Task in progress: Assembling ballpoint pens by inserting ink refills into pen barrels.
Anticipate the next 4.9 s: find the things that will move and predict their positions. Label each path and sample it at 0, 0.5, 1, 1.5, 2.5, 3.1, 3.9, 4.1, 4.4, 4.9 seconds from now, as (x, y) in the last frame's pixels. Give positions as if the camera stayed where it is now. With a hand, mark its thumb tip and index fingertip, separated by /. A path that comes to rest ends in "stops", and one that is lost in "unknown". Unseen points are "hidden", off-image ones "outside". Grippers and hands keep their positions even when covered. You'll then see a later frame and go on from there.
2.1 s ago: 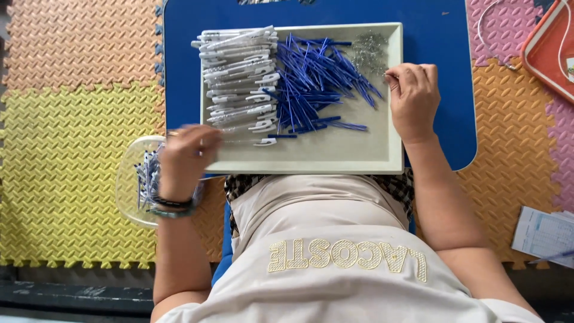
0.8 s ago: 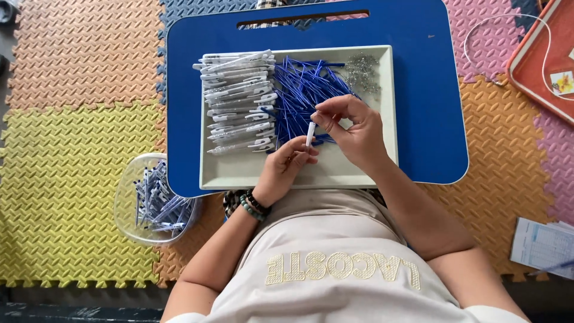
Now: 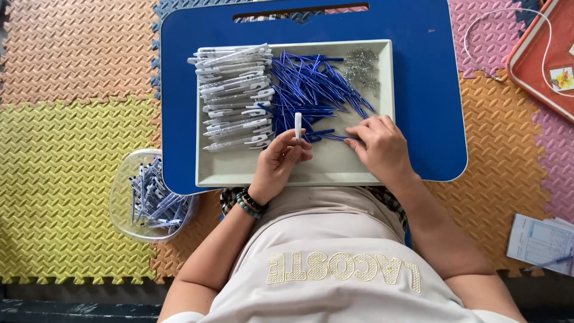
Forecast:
white and clear pen barrel: (298, 130) (301, 130) (304, 134) (308, 137) (300, 139) (306, 133) stops
blue ink refill: (336, 136) (355, 136) (330, 107) (341, 118) hidden hidden hidden hidden hidden hidden
short blue pen plunger: (322, 132) (322, 132) (322, 132) (322, 132) (322, 132) (331, 107) (327, 105) (325, 105) (323, 105) (319, 107)
right hand: (349, 139)/(350, 132) (376, 136)/(377, 132) (360, 108)/(355, 103) (365, 111)/(363, 110) (329, 109)/(324, 110) (346, 109)/(346, 107) (328, 98)/(333, 89) (325, 97)/(327, 87) (323, 101)/(325, 90) (321, 103)/(321, 98)

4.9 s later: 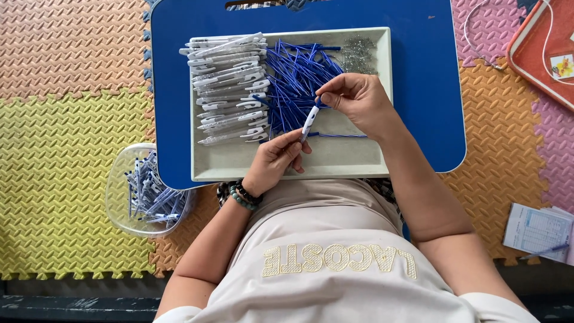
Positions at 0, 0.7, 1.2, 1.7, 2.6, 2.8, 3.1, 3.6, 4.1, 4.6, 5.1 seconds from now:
white and clear pen barrel: (307, 127) (307, 126) (299, 124) (300, 126) (292, 125) (292, 132) (297, 130) (288, 126) (116, 133) hidden hidden
left hand: (297, 147)/(304, 128) (297, 144)/(305, 128) (293, 137)/(301, 121) (295, 139)/(302, 122) (287, 137)/(293, 118) (281, 131)/(295, 121) (288, 135)/(297, 126) (282, 131)/(290, 122) (121, 144)/(113, 134) (226, 139)/(226, 132) (243, 144)/(241, 136)
right hand: (319, 97)/(319, 91) (315, 102)/(317, 97) (350, 93)/(353, 89) (345, 93)/(334, 86) (381, 75)/(380, 73) (373, 85)/(379, 83) (370, 84)/(376, 86) (366, 86)/(374, 91) (365, 84)/(375, 91) (367, 84)/(374, 82) (375, 80)/(370, 73)

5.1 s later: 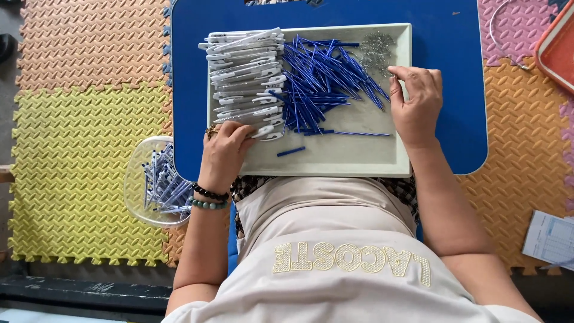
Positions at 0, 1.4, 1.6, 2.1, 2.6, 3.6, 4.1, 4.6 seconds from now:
white and clear pen barrel: (254, 135) (324, 133) (324, 134) (307, 118) (326, 132) (315, 129) stops
blue ink refill: (361, 134) hidden hidden (351, 131) (360, 92) hidden hidden hidden
left hand: (255, 139)/(253, 130) (324, 144)/(329, 125) (324, 145)/(329, 126) (310, 134)/(308, 109) (323, 151)/(326, 126) (315, 145)/(315, 119) (308, 140)/(307, 114) (311, 143)/(313, 116)
right hand: (392, 76)/(387, 69) (329, 120)/(336, 113) (329, 122)/(329, 118) (351, 128)/(355, 126) (363, 91)/(393, 54) (350, 87)/(347, 87) (336, 100)/(338, 99) (366, 123)/(366, 116)

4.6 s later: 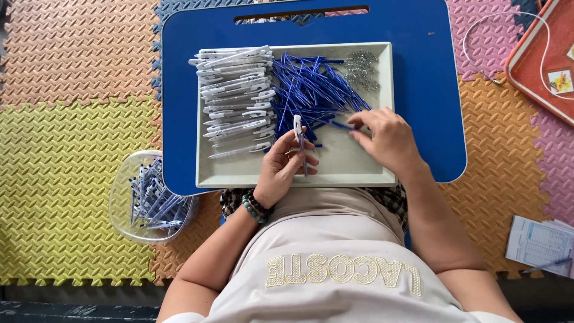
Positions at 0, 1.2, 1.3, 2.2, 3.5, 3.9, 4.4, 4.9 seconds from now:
white and clear pen barrel: (300, 140) (315, 147) stops
short blue pen plunger: (343, 127) (328, 106) (327, 107) (326, 108) (327, 114) (327, 115) (326, 114) hidden
left hand: (300, 153)/(302, 127) (309, 161)/(313, 135) (309, 161)/(313, 135) (309, 158)/(314, 134) stops
right hand: (353, 132)/(353, 126) (329, 109)/(333, 86) (326, 111)/(331, 90) (324, 105)/(324, 94) (324, 110)/(329, 112) (326, 109)/(331, 115) stops

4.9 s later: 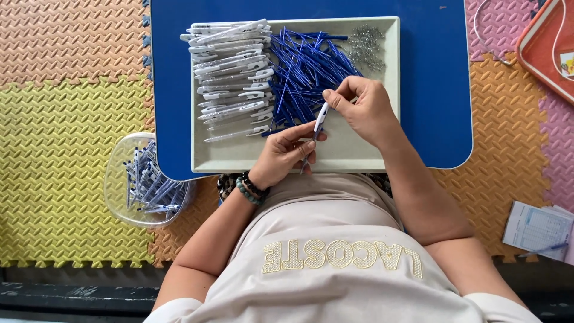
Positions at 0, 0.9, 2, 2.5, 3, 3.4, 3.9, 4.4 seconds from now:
white and clear pen barrel: (317, 131) (319, 136) (320, 138) (316, 131) (312, 131) (200, 123) (94, 134) hidden
short blue pen plunger: hidden hidden hidden (332, 101) (325, 101) (221, 102) (73, 103) hidden
left hand: (312, 142)/(317, 121) (312, 147)/(318, 126) (312, 148)/(319, 128) (310, 142)/(316, 121) (307, 140)/(314, 119) (203, 129)/(201, 113) (95, 133)/(85, 124) (170, 128)/(173, 120)
right hand: (325, 94)/(333, 104) (330, 97)/(342, 114) (330, 95)/(347, 125) (341, 93)/(333, 92) (339, 101)/(331, 93) (397, 84)/(393, 84) (389, 90)/(389, 88) (385, 83)/(381, 83)

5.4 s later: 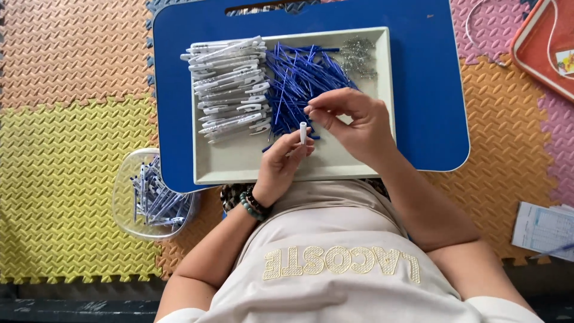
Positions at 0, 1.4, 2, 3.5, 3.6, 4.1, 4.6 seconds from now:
blue ink refill: hidden (350, 93) (338, 102) hidden hidden hidden hidden
short blue pen plunger: hidden hidden hidden (332, 101) (331, 102) (324, 107) (320, 105)
right hand: (310, 116)/(313, 105) (376, 79)/(379, 80) (355, 70)/(359, 66) (344, 94)/(346, 91) (346, 89)/(345, 90) (328, 96)/(325, 91) (324, 93)/(324, 84)

